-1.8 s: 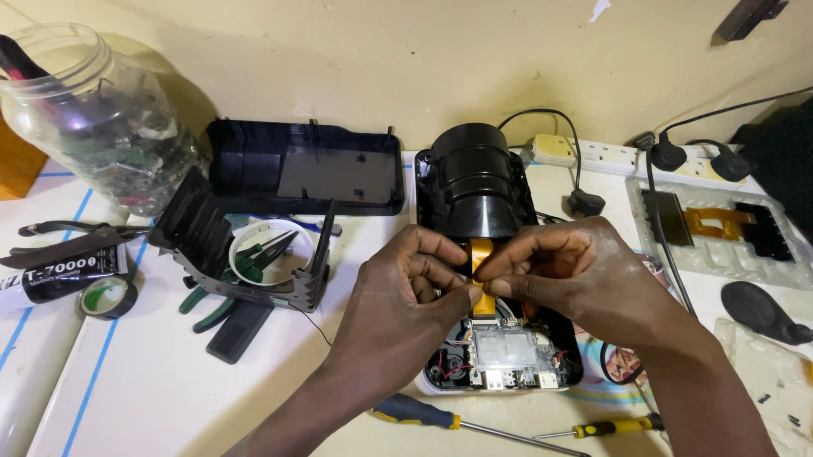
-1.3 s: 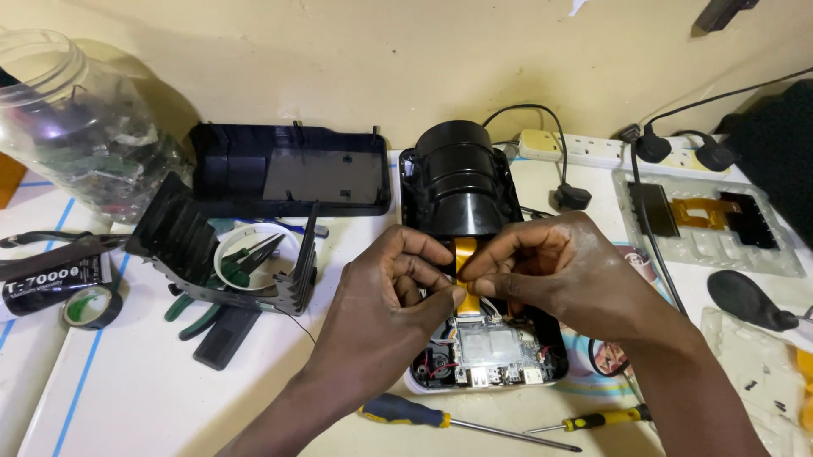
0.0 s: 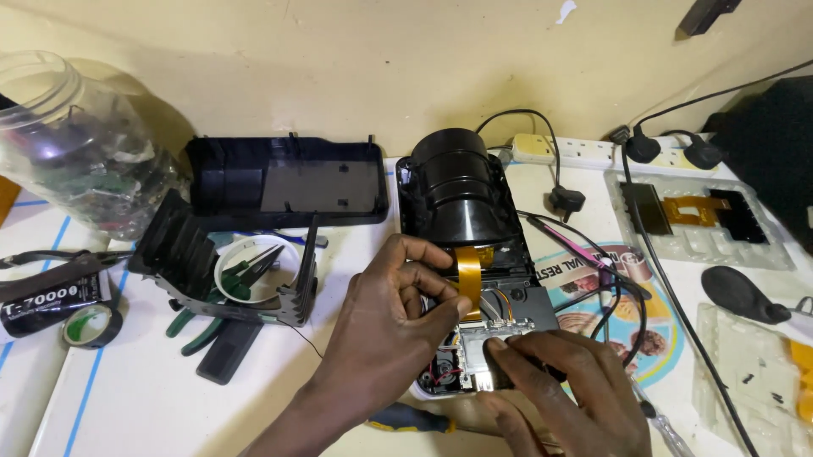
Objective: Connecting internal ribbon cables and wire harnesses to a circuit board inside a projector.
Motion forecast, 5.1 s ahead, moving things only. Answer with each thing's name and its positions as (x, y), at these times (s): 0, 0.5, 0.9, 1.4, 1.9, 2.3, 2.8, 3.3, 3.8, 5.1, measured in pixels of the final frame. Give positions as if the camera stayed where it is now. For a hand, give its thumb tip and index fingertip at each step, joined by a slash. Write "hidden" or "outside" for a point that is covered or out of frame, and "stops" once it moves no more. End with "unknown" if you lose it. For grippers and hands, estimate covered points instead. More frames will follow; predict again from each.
left hand: (464, 301)/(449, 270) (463, 302)/(448, 270) (458, 303)/(447, 272) (460, 303)/(448, 270) (460, 304)/(448, 272) (445, 295)/(447, 273) (446, 299)/(454, 283) (442, 297)/(449, 276) (440, 306)/(444, 268) (464, 399)/(424, 315)
right hand: (492, 390)/(493, 345) (451, 391)/(480, 324) (444, 382)/(473, 333) (442, 388)/(466, 340) (444, 388)/(475, 334) (467, 399)/(477, 342) (485, 291)/(466, 267) (494, 292)/(486, 291) (520, 292)/(509, 277) (554, 402)/(569, 341)

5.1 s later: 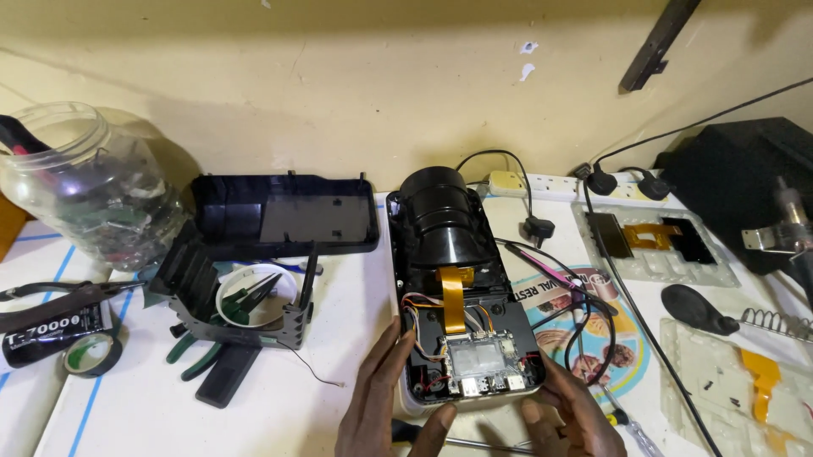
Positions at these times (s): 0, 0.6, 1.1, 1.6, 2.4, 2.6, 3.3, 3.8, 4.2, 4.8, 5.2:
black power cord with plug: (537, 228) (548, 233) (550, 231) (551, 231) (563, 230) (565, 231) (538, 225) (559, 155) (550, 169) (544, 172) (543, 175)
left hand: (450, 402)/(413, 328) (446, 412)/(389, 308) (445, 407)/(386, 317) (437, 402)/(385, 321) (420, 389)/(377, 324) (420, 389)/(385, 326) (428, 385)/(382, 326) (430, 381)/(378, 326) (430, 382)/(378, 325) (426, 386)/(375, 323) (421, 387)/(375, 324)
right hand: (533, 409)/(543, 353) (630, 340)/(621, 326) (613, 316)/(614, 319) (599, 297)/(593, 290) (529, 356)/(518, 352) (525, 368)/(521, 373) (542, 235)/(524, 211) (569, 173)/(547, 146) (563, 185)/(534, 164) (551, 189)/(527, 169) (551, 194)/(526, 170)

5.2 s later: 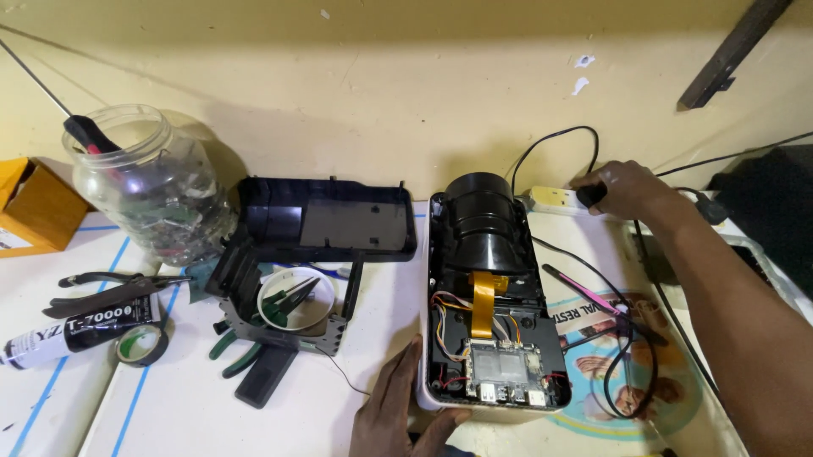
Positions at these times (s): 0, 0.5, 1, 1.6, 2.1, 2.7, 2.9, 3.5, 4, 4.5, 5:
open projector with black lens: (489, 291) (493, 300) (492, 308) (504, 312) (499, 309) (508, 322) stops
left hand: (462, 409)/(416, 339) (466, 416)/(420, 344) (466, 422)/(424, 344) (481, 425)/(463, 367) (477, 405)/(422, 317) (490, 431)/(439, 351) (491, 430)/(444, 350) (486, 431)/(442, 351) (486, 433)/(441, 351) (488, 432)/(440, 351) (492, 437)/(441, 352)
right hand: (599, 214)/(572, 188) (582, 294)/(584, 249) (531, 412)/(565, 306) (511, 424)/(562, 313) (505, 419)/(560, 311) (518, 443)/(576, 333) (519, 440)/(574, 333) (520, 446)/(577, 333) stops

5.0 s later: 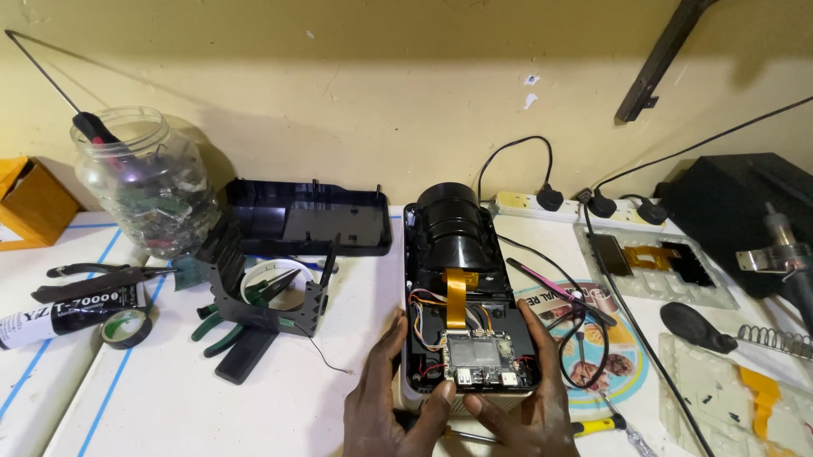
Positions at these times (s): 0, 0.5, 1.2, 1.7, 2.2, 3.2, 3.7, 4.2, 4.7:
left hand: (445, 383)/(403, 317) (445, 386)/(403, 316) (446, 384)/(410, 319) (448, 383)/(411, 321) (448, 382)/(411, 322) (447, 383)/(412, 322) (448, 389)/(406, 317) (450, 391)/(443, 334) (449, 393)/(449, 334)
right hand: (470, 393)/(522, 301) (470, 395)/(522, 302) (470, 395)/(524, 304) (470, 393)/(523, 303) (470, 396)/(523, 304) (470, 396)/(520, 303) (472, 396)/(522, 303) (466, 400)/(507, 314) (466, 400)/(499, 319)

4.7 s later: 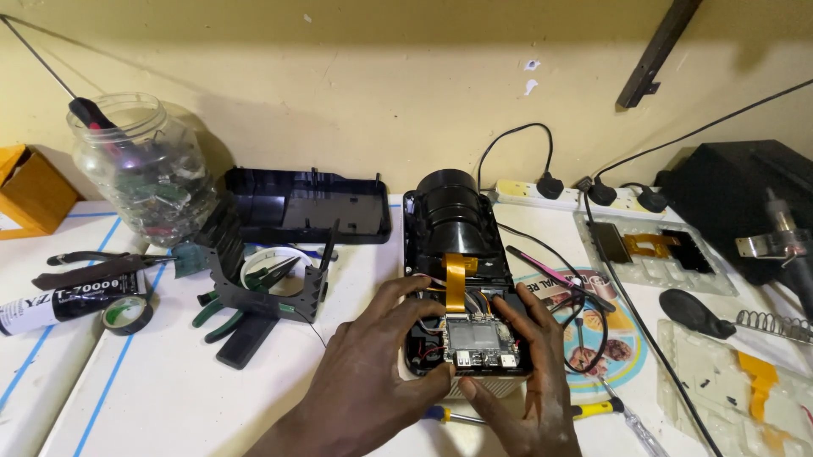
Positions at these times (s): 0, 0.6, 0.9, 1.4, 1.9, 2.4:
left hand: (449, 371)/(449, 314) (446, 370)/(450, 318) (450, 372)/(448, 318) (416, 320)/(404, 282) (418, 325)/(400, 280) (424, 334)/(401, 287)
right hand: (466, 378)/(499, 299) (463, 382)/(499, 302) (469, 383)/(508, 299) (535, 339)/(532, 294) (530, 330)/(526, 293) (534, 331)/(528, 299)

